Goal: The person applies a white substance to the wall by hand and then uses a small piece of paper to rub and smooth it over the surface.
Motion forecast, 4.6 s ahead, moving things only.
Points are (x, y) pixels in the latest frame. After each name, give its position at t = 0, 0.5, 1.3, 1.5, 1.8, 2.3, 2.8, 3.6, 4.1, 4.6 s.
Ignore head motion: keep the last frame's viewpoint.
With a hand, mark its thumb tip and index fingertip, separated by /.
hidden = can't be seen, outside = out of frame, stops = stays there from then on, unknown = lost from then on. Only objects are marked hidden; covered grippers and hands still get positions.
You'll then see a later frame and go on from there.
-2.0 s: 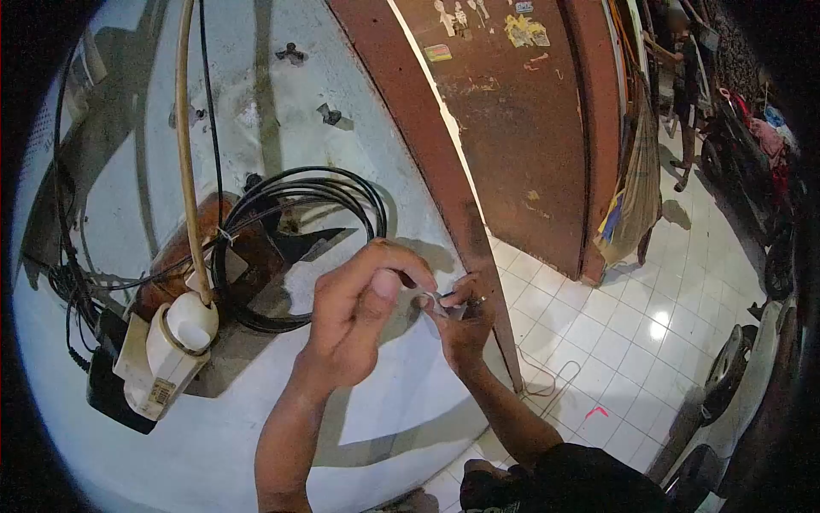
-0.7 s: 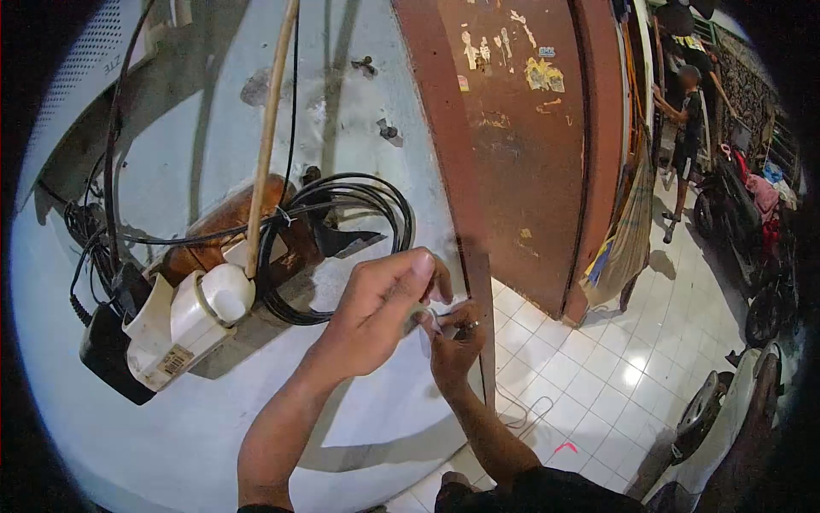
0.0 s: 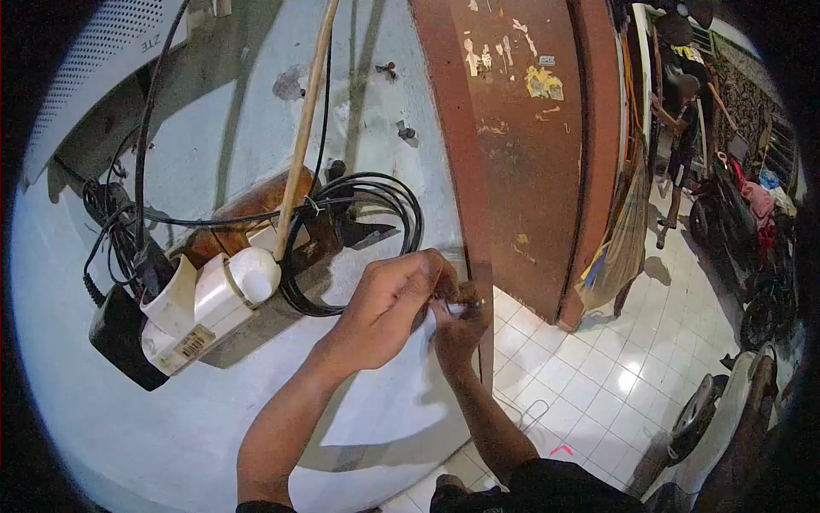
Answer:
small folded piece of paper: (454, 307) (470, 315) (493, 370) (484, 361) (476, 345) (473, 324) (458, 316) (438, 310) (440, 314) (447, 297)
left hand: (431, 259)/(446, 296) (474, 327)/(470, 310) (501, 341)/(496, 327) (494, 356)/(486, 337) (473, 349)/(471, 337) (467, 325)/(470, 306) (464, 262)/(463, 261) (443, 408)/(428, 394) (450, 401)/(438, 386) (455, 400)/(439, 382)
right hand: (427, 297)/(449, 307) (464, 304)/(455, 312) (481, 359)/(494, 373) (476, 347)/(482, 361) (460, 340)/(470, 347) (459, 346)/(480, 332) (441, 340)/(451, 313) (417, 337)/(425, 298) (419, 339)/(425, 304) (426, 324)/(428, 297)

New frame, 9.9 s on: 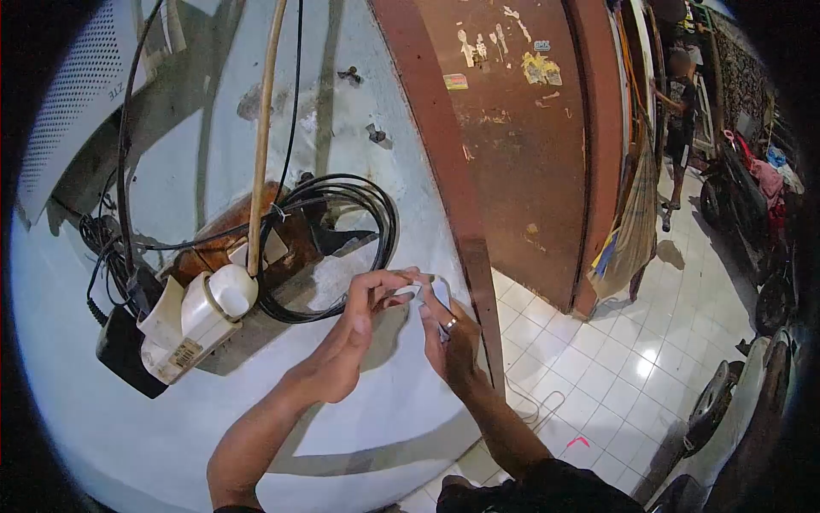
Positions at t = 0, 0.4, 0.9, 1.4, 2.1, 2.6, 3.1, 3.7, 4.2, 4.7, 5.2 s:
small folded piece of paper: (438, 294) (435, 300) (433, 296) (431, 306) (432, 312) (431, 308) (461, 383) (431, 321) (432, 318) (430, 324) (429, 317)
left hand: (355, 316)/(404, 278) (397, 353)/(415, 301) (418, 366)/(410, 363) (418, 373)/(412, 372) (419, 374)/(411, 370) (416, 374)/(413, 370) (444, 380)/(435, 345) (422, 431)/(417, 403) (420, 427)/(414, 403) (422, 426)/(404, 413) (420, 426)/(412, 407)
right hand: (420, 317)/(423, 287) (420, 325)/(422, 297) (414, 324)/(419, 287) (412, 332)/(417, 300) (411, 339)/(418, 304) (412, 333)/(418, 298) (458, 390)/(454, 377) (419, 337)/(419, 312) (421, 335)/(421, 308) (418, 338)/(414, 320) (419, 334)/(415, 313)

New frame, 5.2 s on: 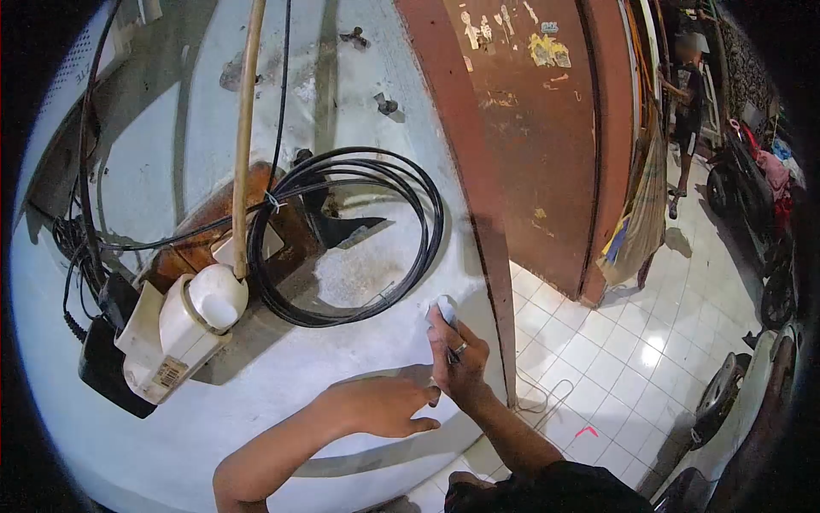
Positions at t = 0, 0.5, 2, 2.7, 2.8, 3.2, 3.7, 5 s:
small folded piece of paper: (445, 310) (446, 303) (472, 234) (454, 282) (466, 253) (460, 255) (465, 247) outside
left hand: (436, 428)/(426, 407) (437, 428)/(429, 407) (437, 424)/(428, 404) (437, 426)/(432, 400) (438, 427)/(433, 400) (439, 428)/(432, 403) (451, 421)/(442, 408) (502, 503)/(501, 493)
right hand: (433, 329)/(430, 307) (435, 321)/(432, 298) (456, 258)/(458, 229) (437, 299)/(444, 267) (444, 281)/(451, 249) (442, 287)/(450, 251) (461, 281)/(462, 248) outside

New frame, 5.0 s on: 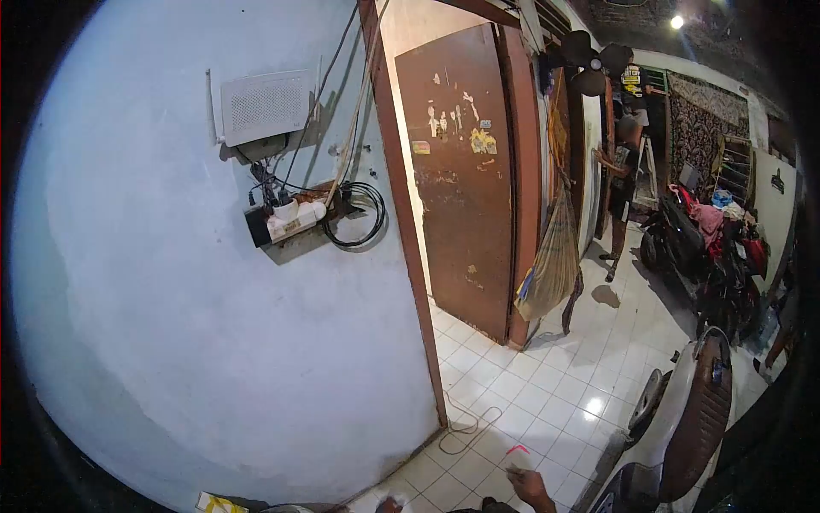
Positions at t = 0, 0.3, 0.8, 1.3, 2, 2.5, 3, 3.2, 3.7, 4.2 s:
small folded piece of paper: (515, 472) (512, 453) hidden hidden (412, 291) (392, 274) (392, 270) (396, 261) (397, 257) (395, 268)
left hand: (431, 467)/(431, 461) (426, 474)/(423, 472) (442, 469)/(441, 470) (425, 425)/(424, 421) (374, 249)/(393, 234) (368, 258)/(385, 248) (371, 262)/(380, 257) (364, 274)/(369, 276) (368, 288)/(372, 283) (369, 289)/(373, 284)
right hand: (509, 475)/(508, 471) (505, 463)/(502, 456) outside (401, 483)/(365, 462) (410, 302)/(407, 291) (387, 287)/(389, 269) (387, 284)/(391, 261) (388, 279)/(392, 256) (387, 276)/(394, 252) (386, 284)/(392, 263)

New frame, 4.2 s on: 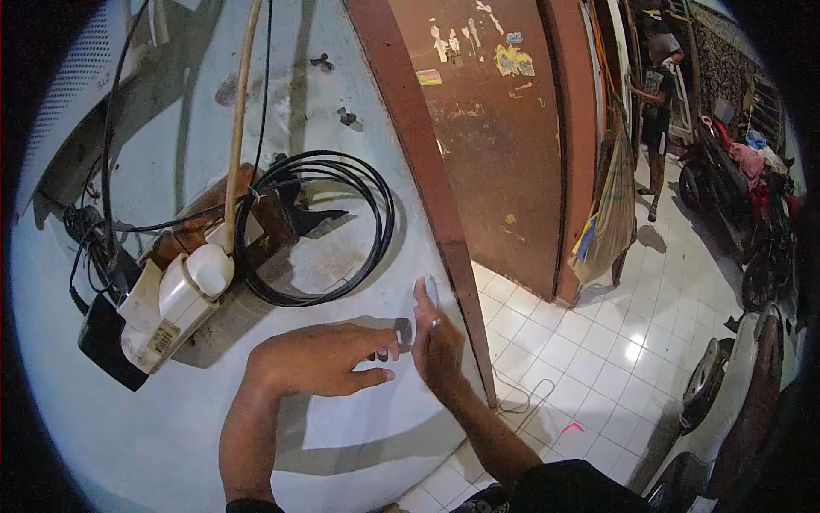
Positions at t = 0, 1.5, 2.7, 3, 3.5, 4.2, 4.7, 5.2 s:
small folded piece of paper: (429, 290) (436, 269) (426, 283) (419, 309) (422, 309) (427, 291) (420, 311) (430, 281)
right hand: (417, 319)/(422, 281) (422, 298)/(425, 265) (414, 316)/(414, 279) (409, 336)/(409, 300) (417, 329)/(415, 298) (417, 323)/(418, 282) (410, 335)/(414, 297) (422, 311)/(425, 278)

